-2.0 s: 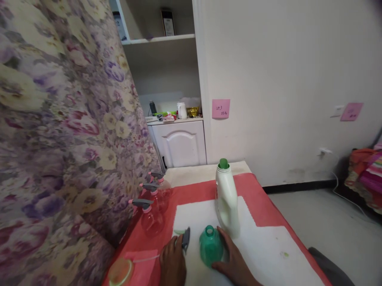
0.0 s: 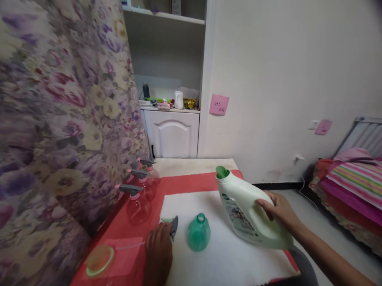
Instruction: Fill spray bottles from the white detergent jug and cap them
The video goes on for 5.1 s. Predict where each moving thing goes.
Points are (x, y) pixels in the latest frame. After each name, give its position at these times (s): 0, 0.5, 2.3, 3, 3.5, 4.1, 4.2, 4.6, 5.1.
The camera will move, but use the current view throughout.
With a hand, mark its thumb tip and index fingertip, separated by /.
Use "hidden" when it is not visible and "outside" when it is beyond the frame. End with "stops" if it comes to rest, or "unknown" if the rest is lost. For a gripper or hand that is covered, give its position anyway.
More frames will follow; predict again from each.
white detergent jug: (251, 211) (251, 223) hidden (256, 225) (256, 223) (255, 222) stops
left hand: (165, 237)/(171, 226) (196, 254)/(190, 220) (194, 246)/(190, 217) stops
right hand: (255, 201)/(262, 208) (249, 213)/(253, 211) unknown

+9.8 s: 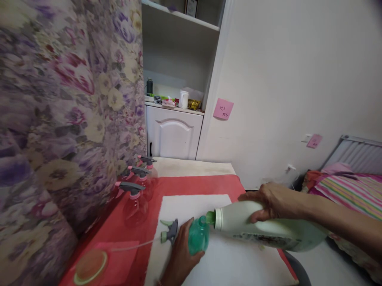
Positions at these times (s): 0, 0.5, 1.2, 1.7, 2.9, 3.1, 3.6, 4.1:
white detergent jug: (265, 225) (265, 224) (265, 224) (266, 224) (254, 218) (253, 217) (222, 194) (223, 194)
left hand: (196, 251)/(192, 221) (196, 251)/(193, 220) (196, 251)/(193, 220) (196, 251)/(192, 220) (196, 252)/(192, 221) (196, 253)/(192, 221) (194, 258)/(190, 222) (187, 260)/(184, 228)

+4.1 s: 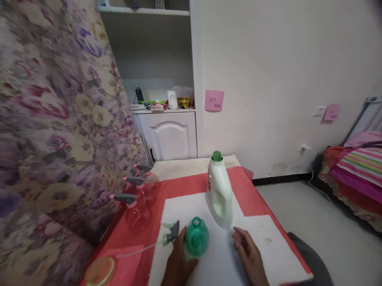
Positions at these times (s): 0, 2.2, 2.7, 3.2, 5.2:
grey and green spray head with tube: (173, 232) (181, 210) (193, 215) (192, 211) (193, 207)
left hand: (190, 260)/(186, 229) (190, 220)/(186, 213) (198, 223)/(195, 216) (195, 224)/(194, 216) unknown
right hand: (235, 239)/(234, 229) (218, 264)/(216, 263) unknown

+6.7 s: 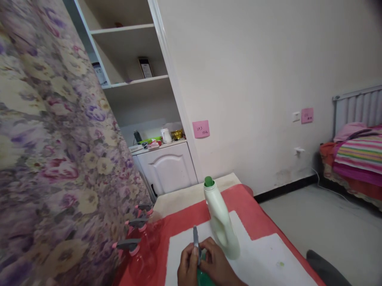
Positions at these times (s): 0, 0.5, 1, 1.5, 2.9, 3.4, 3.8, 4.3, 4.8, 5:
left hand: (196, 247)/(197, 245) (197, 248)/(197, 246) (196, 250)/(197, 247) (196, 250)/(196, 246) (197, 250)/(197, 248) (193, 259)/(196, 253) (196, 262)/(195, 253) (189, 251)/(192, 246) (198, 244)/(199, 247) (198, 245)/(200, 247)
right hand: (196, 260)/(195, 254) (196, 260)/(197, 255) (198, 263)/(199, 254) (198, 263)/(197, 253) (197, 261)/(198, 252) outside/(207, 255) (207, 271)/(201, 246) (199, 263)/(194, 258) stops

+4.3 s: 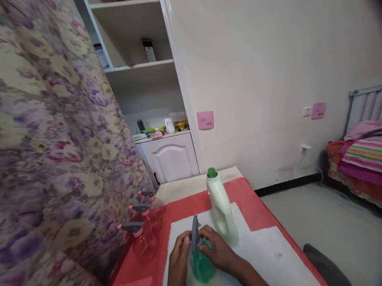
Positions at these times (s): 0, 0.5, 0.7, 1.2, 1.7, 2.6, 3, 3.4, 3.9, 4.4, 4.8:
left hand: (189, 237)/(192, 232) (198, 231)/(199, 234) (199, 232)/(200, 234) (198, 231)/(199, 235) (198, 231)/(198, 240) (197, 232)/(198, 239) (198, 232)/(198, 239) (198, 233)/(198, 240) (197, 234)/(198, 241) (197, 234)/(198, 242) (196, 234)/(198, 238)
right hand: (199, 248)/(194, 244) (199, 248)/(195, 245) (199, 247)/(194, 244) (196, 252)/(193, 242) (199, 253)/(193, 242) (196, 246)/(197, 242) (197, 245)/(198, 243) (197, 247)/(197, 243) (197, 249)/(198, 243) (198, 252)/(195, 244) (200, 256)/(196, 236)

